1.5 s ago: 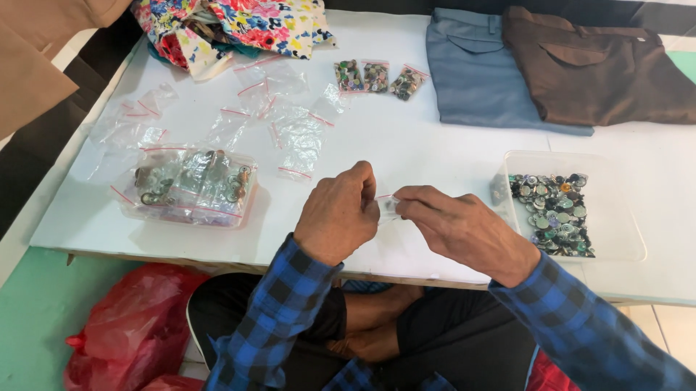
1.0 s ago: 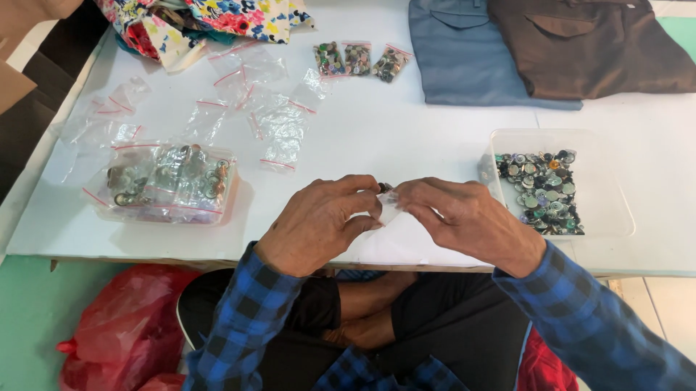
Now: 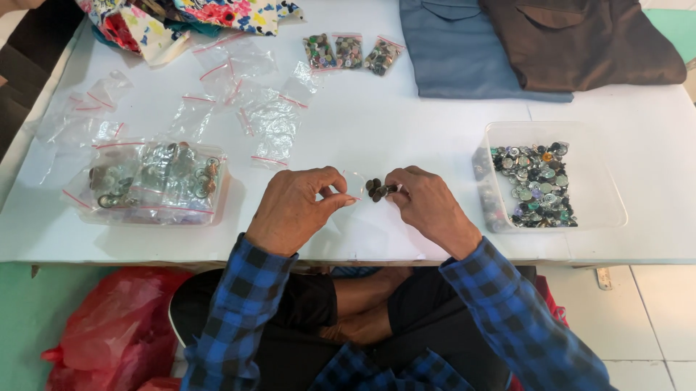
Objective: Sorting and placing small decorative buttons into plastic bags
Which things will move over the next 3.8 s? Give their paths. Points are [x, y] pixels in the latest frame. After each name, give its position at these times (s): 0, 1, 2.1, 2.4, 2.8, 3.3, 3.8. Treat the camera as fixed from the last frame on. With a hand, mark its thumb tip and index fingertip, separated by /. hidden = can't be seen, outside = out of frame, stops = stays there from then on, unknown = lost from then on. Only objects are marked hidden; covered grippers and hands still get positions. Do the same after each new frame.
round brown button: [372, 193] [372, 193] [372, 193] [372, 193] [372, 193] [372, 193] [351, 183]
round brown button: hidden [378, 193] [395, 189] [366, 175] hidden hidden hidden
right hand: [395, 195]/[386, 184] [384, 186]/[382, 161] [398, 191]/[394, 186] [373, 174]/[363, 169] [382, 168]/[367, 161] [387, 179]/[374, 176] [349, 173]/[340, 155]

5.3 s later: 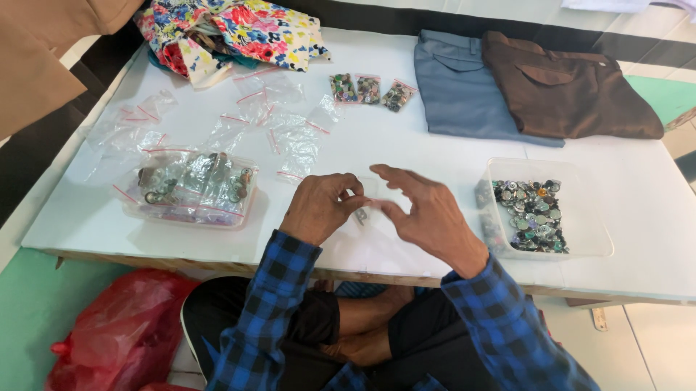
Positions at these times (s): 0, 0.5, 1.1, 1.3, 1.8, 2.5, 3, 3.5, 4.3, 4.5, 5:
small clear zip bag: [363, 211] [370, 202] [375, 192] [378, 194] [371, 195] [377, 176] [284, 185] [192, 180] [172, 184] [164, 178] [172, 183]
left hand: [364, 199]/[362, 196] [378, 177]/[371, 175] [379, 207]/[363, 168] [382, 207]/[372, 178] [365, 177]/[363, 176] [350, 180]/[347, 177] [248, 223]/[249, 221] [190, 198]/[184, 212] [164, 196]/[154, 181] [166, 196]/[154, 178] [164, 196]/[137, 173]
right hand: [378, 204]/[373, 165] [385, 195]/[380, 168] [392, 174]/[388, 171] [390, 173]/[387, 170] [370, 191]/[369, 171] [387, 180]/[390, 169] [293, 166]/[292, 159] [180, 145]/[164, 131] [180, 191]/[164, 161] [177, 185]/[161, 155] [181, 174]/[180, 151]

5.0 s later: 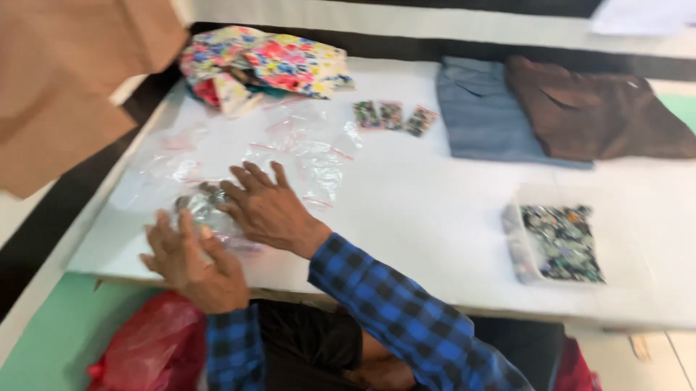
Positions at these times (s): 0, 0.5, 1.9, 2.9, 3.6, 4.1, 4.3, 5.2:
left hand: [208, 230]/[185, 209] [460, 242]/[462, 233] [516, 245]/[527, 238] [550, 227]/[552, 223] [541, 231]/[552, 227] [532, 237]/[532, 232] [528, 236]/[532, 231] [520, 238]/[542, 217]
right hand: [221, 208]/[220, 185] [500, 181]/[507, 191] [592, 228]/[583, 221] [567, 247]/[560, 245] [583, 228]/[572, 225] [572, 238]/[560, 233] [564, 247]/[553, 244] [611, 205]/[593, 201]

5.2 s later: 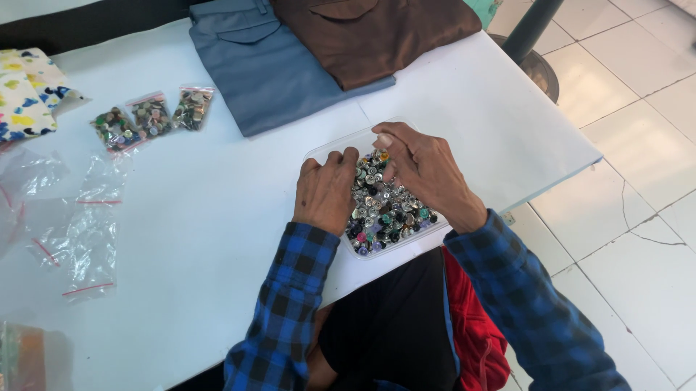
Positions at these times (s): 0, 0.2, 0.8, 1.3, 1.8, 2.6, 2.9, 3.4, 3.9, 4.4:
left hand: [344, 195]/[352, 164] [346, 196]/[353, 163] [348, 192]/[354, 170] [348, 180]/[352, 168] [355, 179]/[362, 172] [357, 170]/[358, 171] [355, 169]/[358, 166] [352, 174]/[360, 168] [351, 182]/[358, 173] [351, 180]/[357, 171]
right hand: [383, 138]/[372, 136] [371, 168]/[364, 163] [384, 160]/[368, 160] [384, 178]/[374, 177] [391, 174]/[377, 176] [389, 161]/[371, 153] [383, 193]/[374, 189] [380, 189]/[370, 186] [383, 177]/[376, 180] [386, 177]/[368, 168]

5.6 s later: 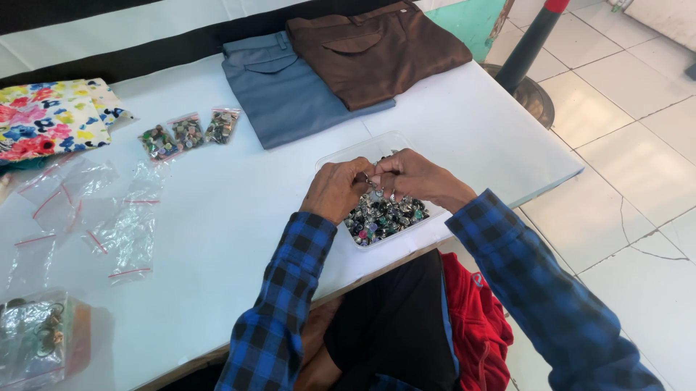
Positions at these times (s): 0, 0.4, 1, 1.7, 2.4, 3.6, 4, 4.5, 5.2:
dark shiny decorative button: hidden hidden hidden hidden [307, 209] [245, 249] stops
dark shiny decorative button: hidden hidden hidden hidden [323, 204] [255, 245] stops
left hand: [364, 187]/[371, 177] [363, 186]/[372, 179] [362, 187]/[366, 185] [364, 189]/[367, 184] [304, 211]/[301, 208] [241, 256]/[242, 246] [242, 258]/[240, 242] [248, 264]/[226, 231] [348, 194]/[354, 180]
right hand: [382, 184]/[370, 192] [399, 196]/[389, 189] [390, 191]/[386, 194] [381, 186]/[370, 180] [319, 204]/[308, 195] [247, 256]/[238, 241] [249, 259]/[239, 238] [253, 255]/[247, 223] [376, 186]/[361, 186]

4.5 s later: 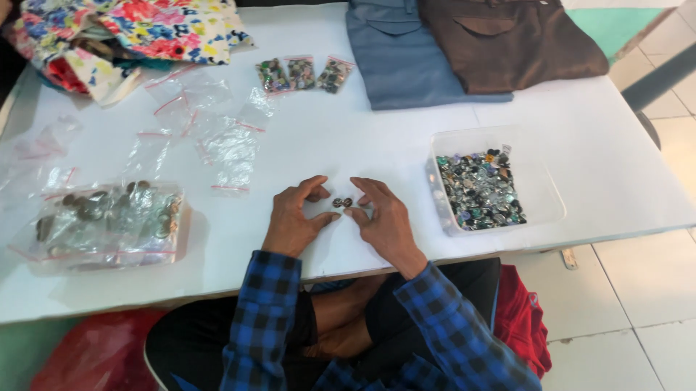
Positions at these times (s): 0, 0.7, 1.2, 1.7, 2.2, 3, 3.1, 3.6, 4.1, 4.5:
small silvery button: hidden hidden hidden hidden [492, 163] [339, 211] stops
small silvery button: hidden hidden hidden hidden [504, 162] [348, 211] [346, 211] [349, 207] [353, 205] hidden
left hand: [339, 217]/[328, 180] [461, 178]/[473, 166] [456, 178]/[455, 184] [460, 182]/[460, 186] [482, 163]/[494, 166] [334, 214]/[338, 210] [332, 214]/[337, 210] [336, 212]/[330, 203] [342, 217]/[331, 200] [373, 204]/[368, 193]
right hand: [351, 210]/[354, 179] [487, 178]/[469, 175] [500, 182]/[493, 182] [502, 180]/[493, 179] [516, 163]/[501, 152] [356, 211]/[349, 206] [355, 212]/[349, 207] [357, 210]/[351, 195] [362, 207]/[362, 189] [468, 201]/[453, 196]

